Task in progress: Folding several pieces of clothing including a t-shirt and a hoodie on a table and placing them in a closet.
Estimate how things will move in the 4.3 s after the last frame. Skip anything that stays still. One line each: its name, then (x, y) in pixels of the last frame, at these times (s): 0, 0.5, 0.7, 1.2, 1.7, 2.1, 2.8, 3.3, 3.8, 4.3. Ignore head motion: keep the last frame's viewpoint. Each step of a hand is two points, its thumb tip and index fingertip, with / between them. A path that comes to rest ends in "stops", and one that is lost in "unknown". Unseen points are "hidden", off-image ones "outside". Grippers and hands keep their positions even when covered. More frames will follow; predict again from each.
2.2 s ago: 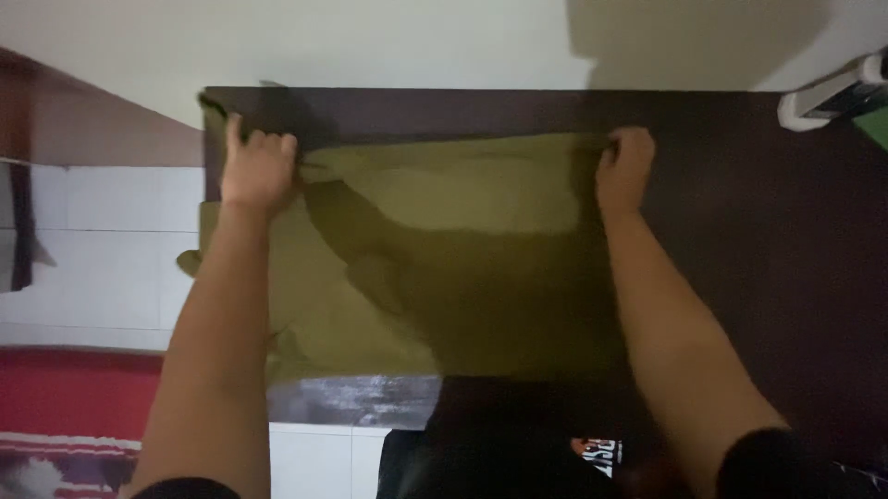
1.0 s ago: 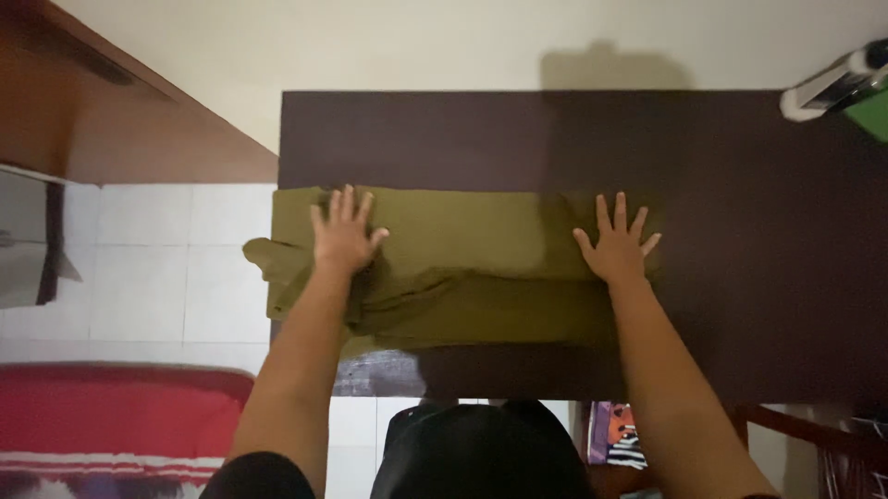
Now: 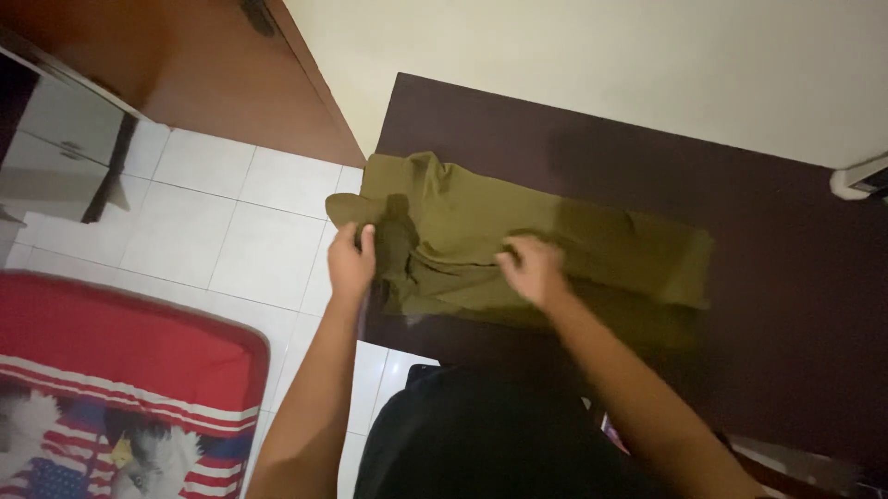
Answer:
olive green hoodie: (506, 252) (513, 251) (521, 248) (534, 256) (530, 253) (535, 253) (536, 253) (519, 262) (530, 259) (532, 255)
left hand: (373, 228)/(360, 224) (439, 214)/(445, 210) (457, 226)/(442, 208) (514, 246)/(484, 224) (505, 267)/(509, 242) (463, 203)/(453, 181) (476, 215)/(456, 209) (496, 260)/(484, 266) (504, 282)/(483, 259) (526, 279)/(501, 219)
right hand: (503, 259)/(513, 236) (546, 198)/(567, 191) (680, 155)/(687, 153) (741, 245)/(732, 230) (739, 250)/(746, 264) (718, 278)/(739, 283) (645, 273)/(663, 253) (639, 277)/(661, 254) (640, 278)/(659, 256) (676, 290)/(726, 307)

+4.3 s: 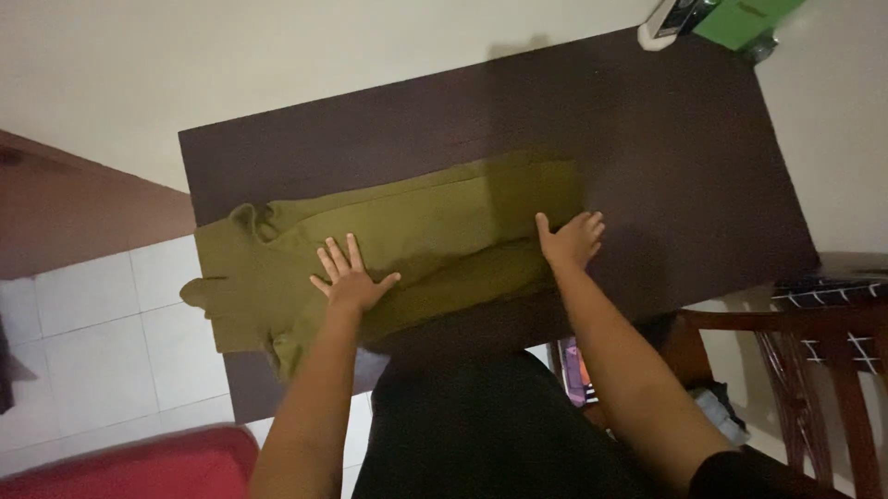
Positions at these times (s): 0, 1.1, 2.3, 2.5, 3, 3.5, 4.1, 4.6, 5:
olive green hoodie: (395, 252) (398, 256) (306, 292) (313, 283) (315, 284) (299, 287) (311, 269) (278, 253) (341, 276)
left hand: (399, 278)/(348, 234) (404, 274)/(347, 235) (256, 288)/(294, 268) (306, 303)/(288, 297) (334, 303)/(282, 276) (266, 320)/(249, 297) (170, 282)/(176, 284) (286, 307)/(268, 299) (350, 336)/(349, 326)
right hand: (540, 216)/(589, 209) (540, 208)/(558, 211) (313, 298)/(317, 263) (348, 294)/(345, 257) (369, 292)/(383, 240) (288, 298)/(276, 256) (284, 286)/(270, 250) (326, 235)/(318, 227) (359, 220)/(374, 211)

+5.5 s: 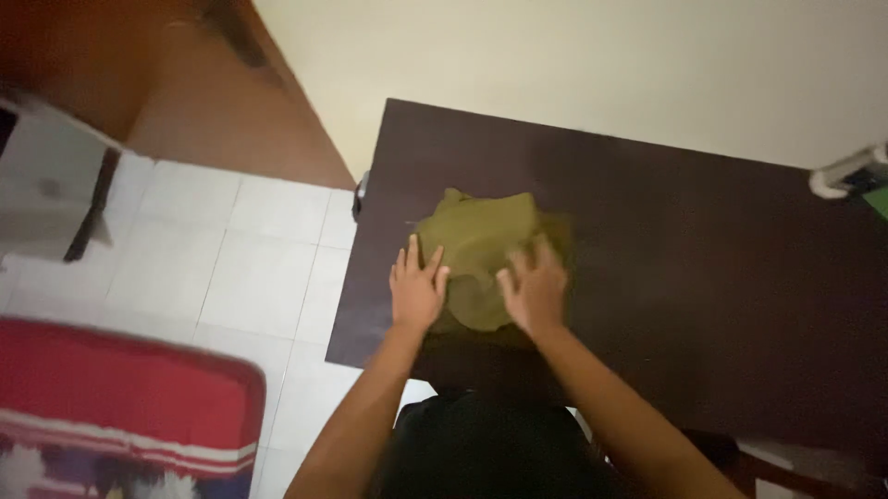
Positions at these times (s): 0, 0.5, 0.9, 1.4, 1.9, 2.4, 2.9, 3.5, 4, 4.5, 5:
olive green hoodie: (486, 263) (497, 278) (491, 269) (484, 280) (446, 305) (198, 423) (35, 366) outside outside outside outside
left hand: (448, 271)/(441, 252) (487, 244)/(483, 198) (466, 270)/(416, 250) (454, 291)/(420, 293) (420, 329)/(390, 328) (185, 460)/(160, 454) (39, 402)/(7, 407) outside outside outside outside
right hand: (501, 279)/(513, 260) (483, 338)/(490, 360) (533, 279)/(552, 283) (524, 271)/(536, 265) (475, 293)/(482, 265) (238, 373)/(239, 342) (71, 315)/(68, 293) outside outside unknown

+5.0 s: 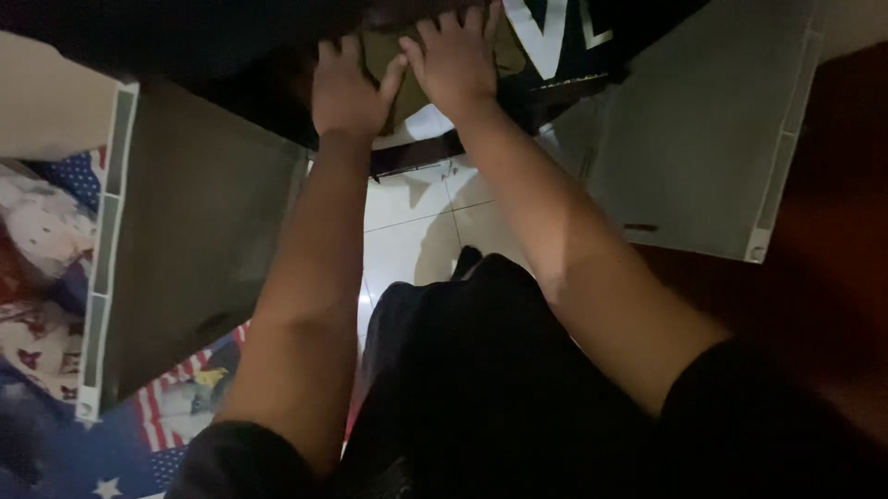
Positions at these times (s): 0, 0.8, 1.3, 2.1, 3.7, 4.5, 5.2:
olive green hoodie: (402, 76) (532, 279) hidden hidden hidden hidden hidden
left hand: (404, 61)/(351, 33) (562, 346)/(549, 302) outside outside outside outside outside
right hand: (410, 41)/(428, 22) outside outside outside outside outside outside

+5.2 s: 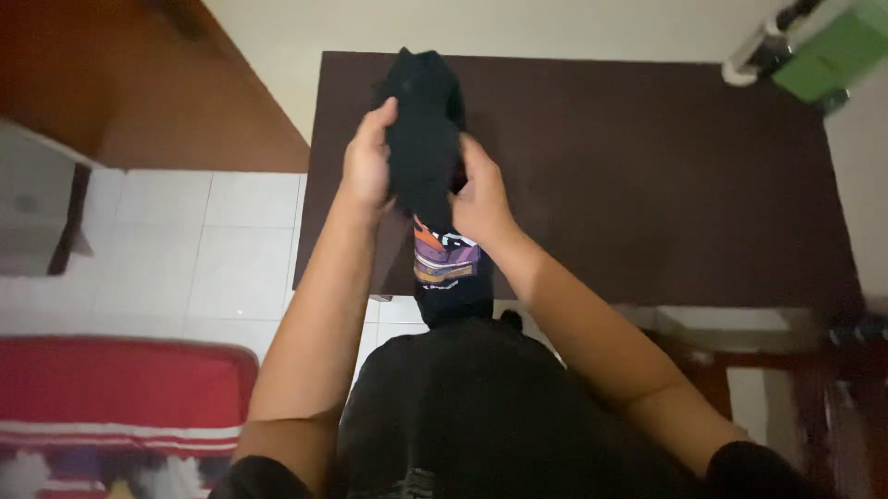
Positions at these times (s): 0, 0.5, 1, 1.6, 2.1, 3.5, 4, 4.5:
black printed t-shirt: (433, 187) (462, 145) (515, 67) (504, 127) (457, 169) hidden (470, 144) (471, 145)
left hand: (386, 105)/(425, 108) (347, 41)/(363, 73) (477, 83)/outside (432, 181)/(434, 172) (350, 222)/(350, 217) unknown
right hand: (428, 178)/(436, 137) (579, 47)/(569, 50) outside (470, 226)/(457, 194) (490, 232)/(480, 227) unknown

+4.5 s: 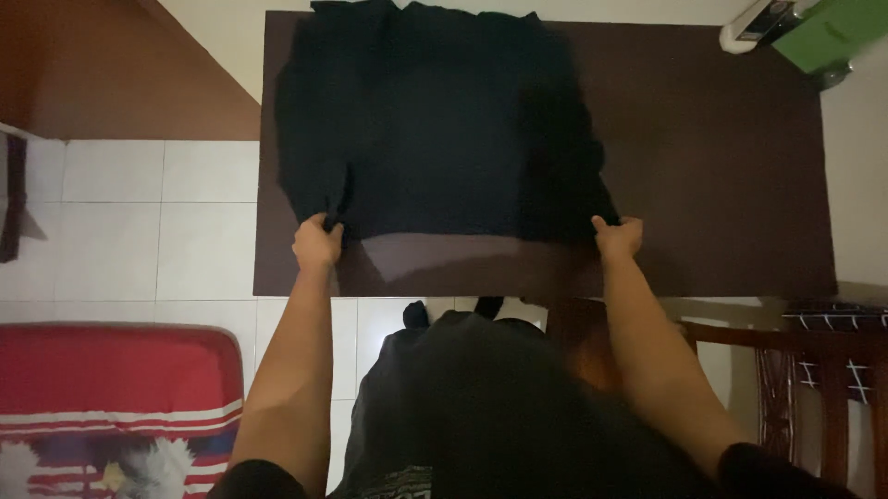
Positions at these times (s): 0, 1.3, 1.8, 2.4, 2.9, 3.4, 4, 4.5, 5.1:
black printed t-shirt: (437, 128) (429, 159) (436, 156) (421, 175) (426, 172) (429, 164) (453, 163) (463, 146) (459, 153)
left hand: (345, 227)/(315, 212) (303, 284)/(290, 291) (292, 241)/(298, 259) (263, 277)/(264, 287) (317, 231)/(293, 220) (586, 278)/(580, 276) (624, 275)/(626, 274) (389, 87)/(380, 86) (318, 67)/(298, 65)
right hand: (596, 220)/(623, 219) (603, 250)/(613, 250) (604, 251)/(608, 254) (593, 289)/(602, 294) (591, 234)/(612, 244) (566, 79)/(563, 67) (596, 55)/(604, 47) (449, 94)/(451, 65) (437, 109)/(442, 78)

